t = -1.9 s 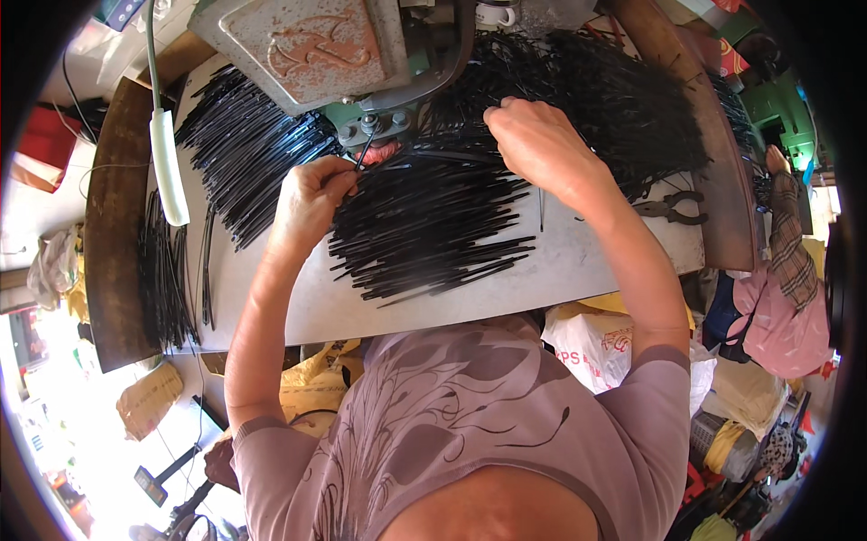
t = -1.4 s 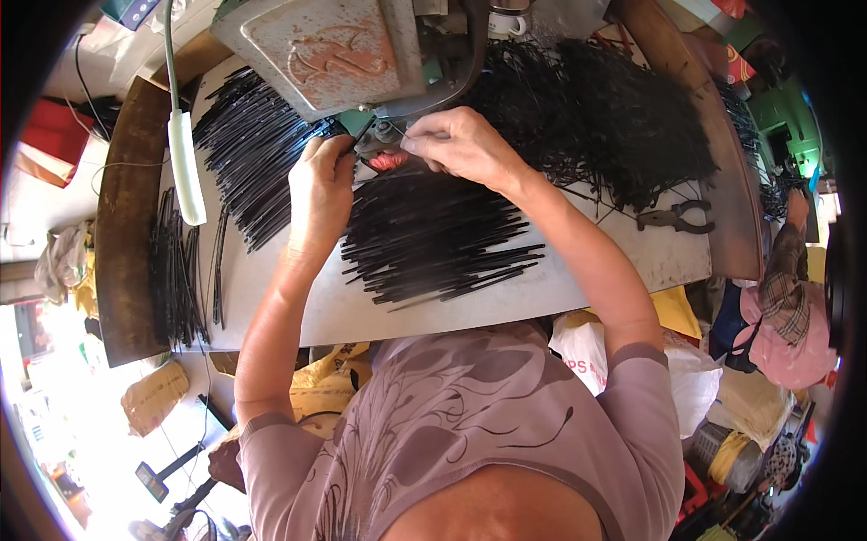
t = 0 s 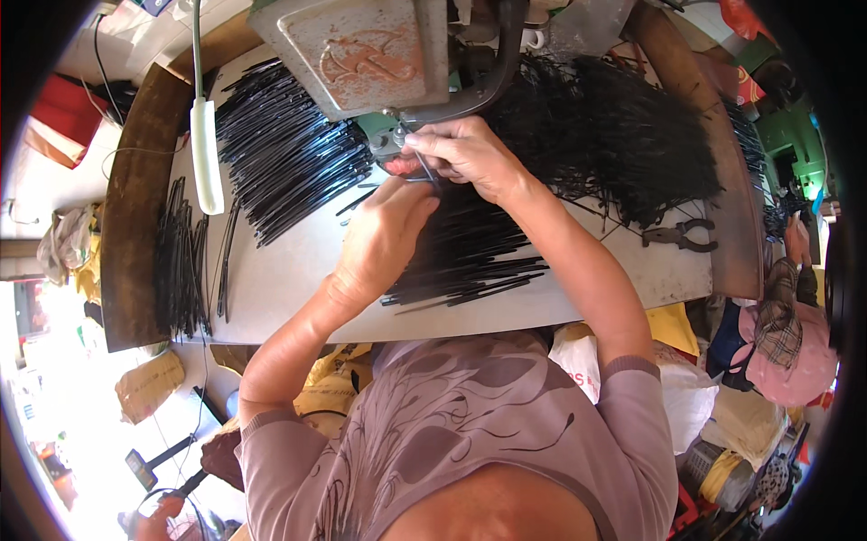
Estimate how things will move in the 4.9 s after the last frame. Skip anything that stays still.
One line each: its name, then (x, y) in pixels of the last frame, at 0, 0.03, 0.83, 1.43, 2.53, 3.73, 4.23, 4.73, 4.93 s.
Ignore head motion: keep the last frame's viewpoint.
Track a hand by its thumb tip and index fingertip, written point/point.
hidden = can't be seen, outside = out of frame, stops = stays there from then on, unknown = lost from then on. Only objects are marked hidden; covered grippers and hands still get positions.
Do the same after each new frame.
black folding umbrella rib: (427, 169) (429, 169) (459, 133) (382, 142) (364, 203) (390, 132) (388, 132) (397, 144) (426, 153)
left hand: (415, 197)/(413, 190) (406, 201)/(407, 193) (320, 194)/(318, 187) (375, 162)/(373, 144) (370, 200)/(371, 211) (362, 129)/(375, 137) (361, 134)/(376, 143) (353, 134)/(365, 137) (350, 139)/(361, 141)
right hand: (412, 140)/(408, 155) (414, 138)/(410, 152) (459, 124)/(452, 126) (442, 115)/(439, 110) (419, 170)/(424, 175) (452, 112)/(444, 113) (447, 112)/(440, 113) (470, 116)/(465, 124) (552, 159)/(553, 149)

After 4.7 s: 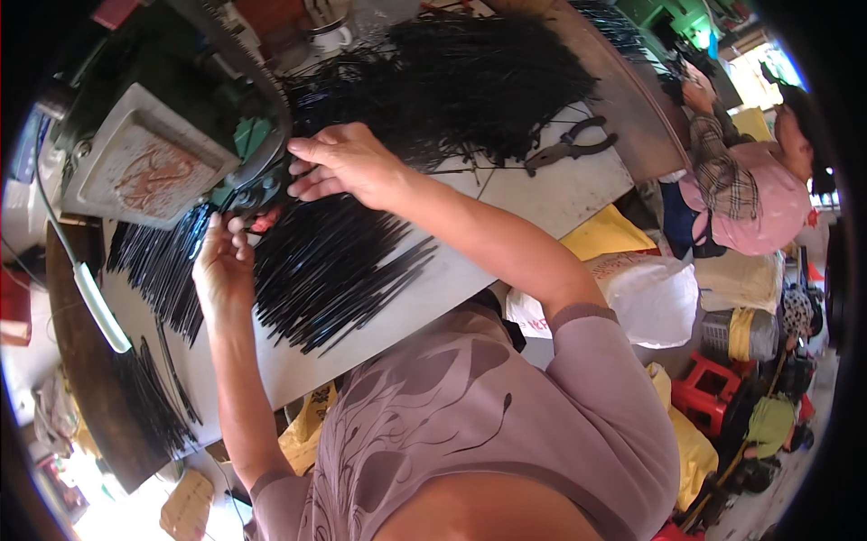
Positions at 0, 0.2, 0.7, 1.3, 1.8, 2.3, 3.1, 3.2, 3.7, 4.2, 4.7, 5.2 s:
black folding umbrella rib: (251, 206) (283, 197) (262, 283) (247, 294) (248, 294) (250, 294) (259, 287) stops
thin black wire: hidden hidden hidden (352, 231) (358, 224) (356, 229) (325, 268) (325, 266) (311, 274) (305, 279) stops
left hand: (213, 216)/(225, 211) (212, 222)/(224, 218) (238, 222)/(244, 227) (247, 231)/(241, 216) unknown
right hand: (297, 146)/(301, 154) (394, 143)/(395, 132) (352, 165)/(333, 159) (266, 196)/(270, 194) (252, 187)/(262, 199) (249, 189)/(253, 198) (256, 195)/(260, 210) (256, 195)/(260, 210) (256, 199)/(264, 214) (253, 197)/(261, 214) stops

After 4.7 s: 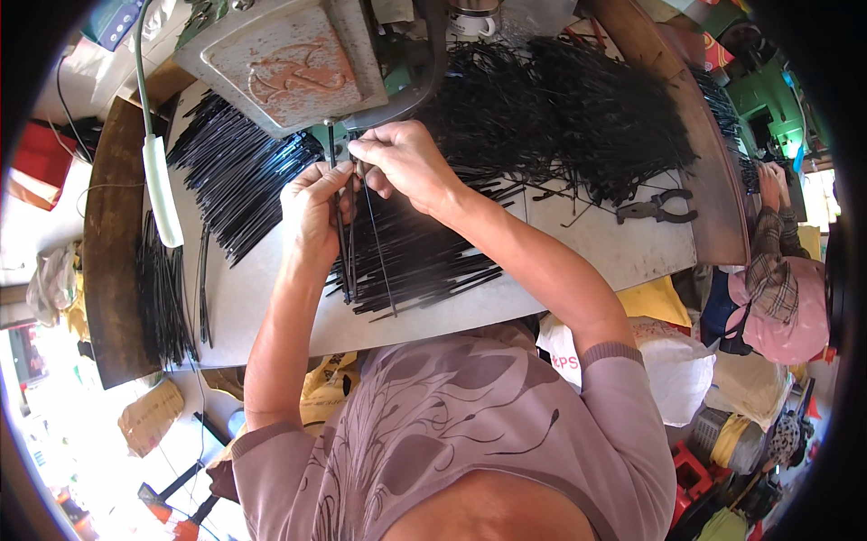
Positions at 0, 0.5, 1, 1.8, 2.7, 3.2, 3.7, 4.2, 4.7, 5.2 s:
black folding umbrella rib: (343, 227) (344, 224) (344, 225) hidden (220, 301) stops
black folding umbrella rib: hidden hidden hidden hidden (334, 160) (349, 173) (323, 171) (339, 152) stops
left hand: (346, 159)/(344, 174) (347, 163)/(343, 177) (345, 160)/(342, 172) (275, 217)/(276, 204) (334, 178)/(332, 170) (337, 184)/(339, 169) (322, 201)/(329, 188) (336, 173)/(338, 150) stops
right hand: (354, 143)/(355, 160) (355, 144)/(355, 161) (351, 143)/(352, 161) (473, 141)/(469, 135) (450, 147)/(451, 144) (384, 182)/(385, 185) (375, 140)/(377, 149) stops

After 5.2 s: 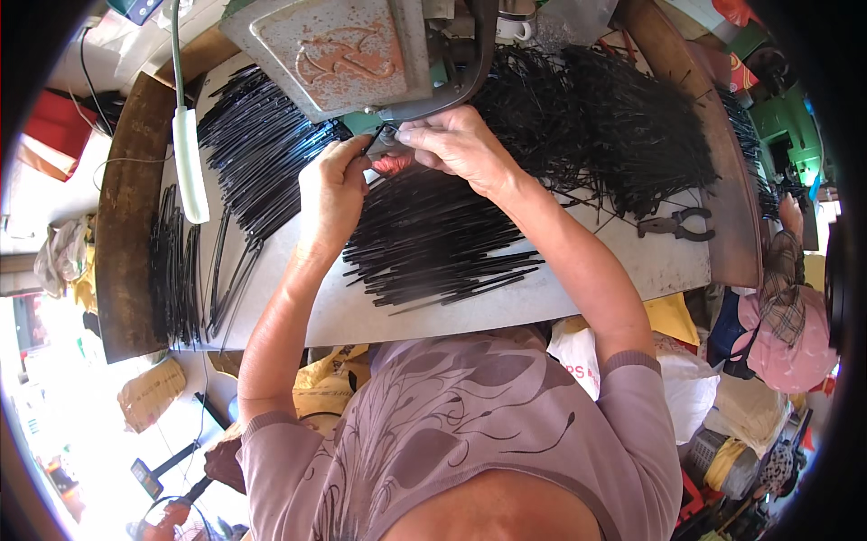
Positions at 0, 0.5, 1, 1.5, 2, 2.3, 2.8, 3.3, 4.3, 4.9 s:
black folding umbrella rib: (236, 281) (236, 281) (208, 251) hidden hidden hidden hidden hidden hidden hidden
black folding umbrella rib: (217, 270) (217, 270) (200, 258) hidden hidden hidden hidden hidden hidden hidden
black folding umbrella rib: (373, 139) (401, 151) (418, 167) (445, 127) (430, 130) (363, 147) (365, 145) (368, 144) (413, 176) (413, 121)
left hand: (364, 161)/(370, 139) (387, 187)/(383, 161) (207, 288)/(199, 285) (292, 201)/(290, 199) (317, 191)/(317, 188) (346, 173)/(347, 151) (355, 169)/(355, 149) (357, 167)/(359, 148) (405, 206)/(404, 226) (375, 125)/(390, 137)
right hand: (405, 135)/(405, 144) (392, 135)/(389, 149) (404, 134)/(401, 148) (451, 117)/(446, 126) (440, 131)/(435, 133) (431, 134)/(424, 135) (431, 111)/(426, 106) (429, 111)/(424, 105) (423, 140)/(417, 147) (467, 89)/(457, 88)

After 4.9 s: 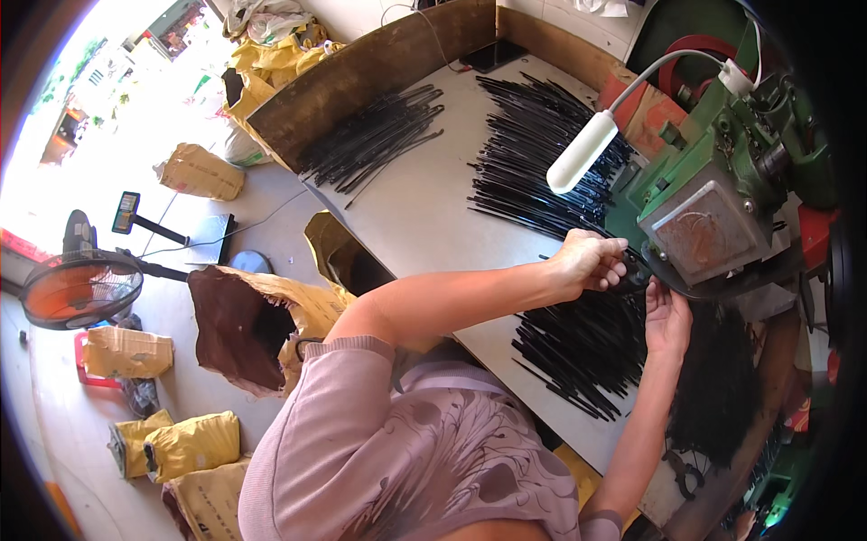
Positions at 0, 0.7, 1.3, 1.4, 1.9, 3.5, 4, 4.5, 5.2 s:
black folding umbrella rib: (634, 262) (632, 261) (636, 272) (641, 282) (658, 317) (607, 300) (608, 301) (609, 303) (616, 307)
thin black wire: hidden hidden hidden hidden hidden (628, 360) (624, 354) (620, 354) (590, 339)
left hand: (623, 243)/(621, 259) (622, 237)/(620, 252) (624, 248)/(623, 264) (622, 248)/(622, 258) (605, 234)/(605, 242) (601, 267)/(612, 255) (604, 267)/(612, 256) (605, 268)/(613, 256) (612, 264)/(607, 270)
right hand: (672, 278)/(667, 269) (670, 277)/(665, 268) (669, 285)/(662, 275) (666, 285)/(658, 276) (687, 352)/(682, 350) (637, 266)/(629, 274) (635, 264)/(629, 273) (632, 264)/(624, 276) (630, 264)/(620, 274)

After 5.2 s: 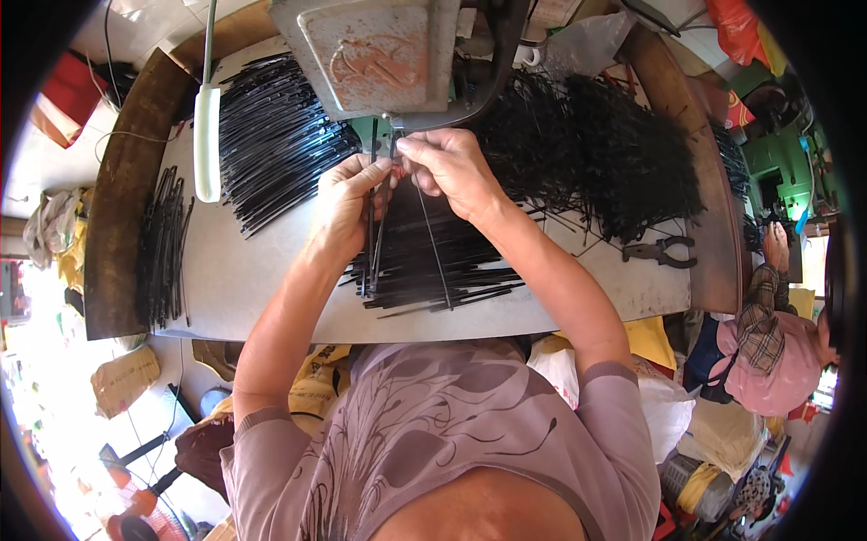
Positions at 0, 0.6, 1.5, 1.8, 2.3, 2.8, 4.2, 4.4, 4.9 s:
black folding umbrella rib: (371, 220) (373, 229) (194, 289) stops
thin black wire: (432, 238) (410, 243) hidden hidden hidden hidden hidden hidden hidden
short black metal strut: hidden hidden hidden hidden hidden hidden (410, 169) (390, 161) (372, 187)
left hand: (387, 159)/(388, 170) (389, 160)/(380, 165) (263, 214)/(258, 203) (386, 195)/(388, 183) (387, 191)/(409, 167) (380, 197)/(386, 185) (413, 186)/(410, 177) (395, 185)/(390, 189) (354, 184)/(350, 200)
right hand: (404, 143)/(403, 159) (401, 146)/(398, 164) (516, 134)/(516, 122) (520, 124)/(523, 120) (519, 132)/(520, 135) (477, 149)/(472, 139) (436, 196)/(439, 193) (444, 189)/(450, 190) (451, 160)/(451, 182)

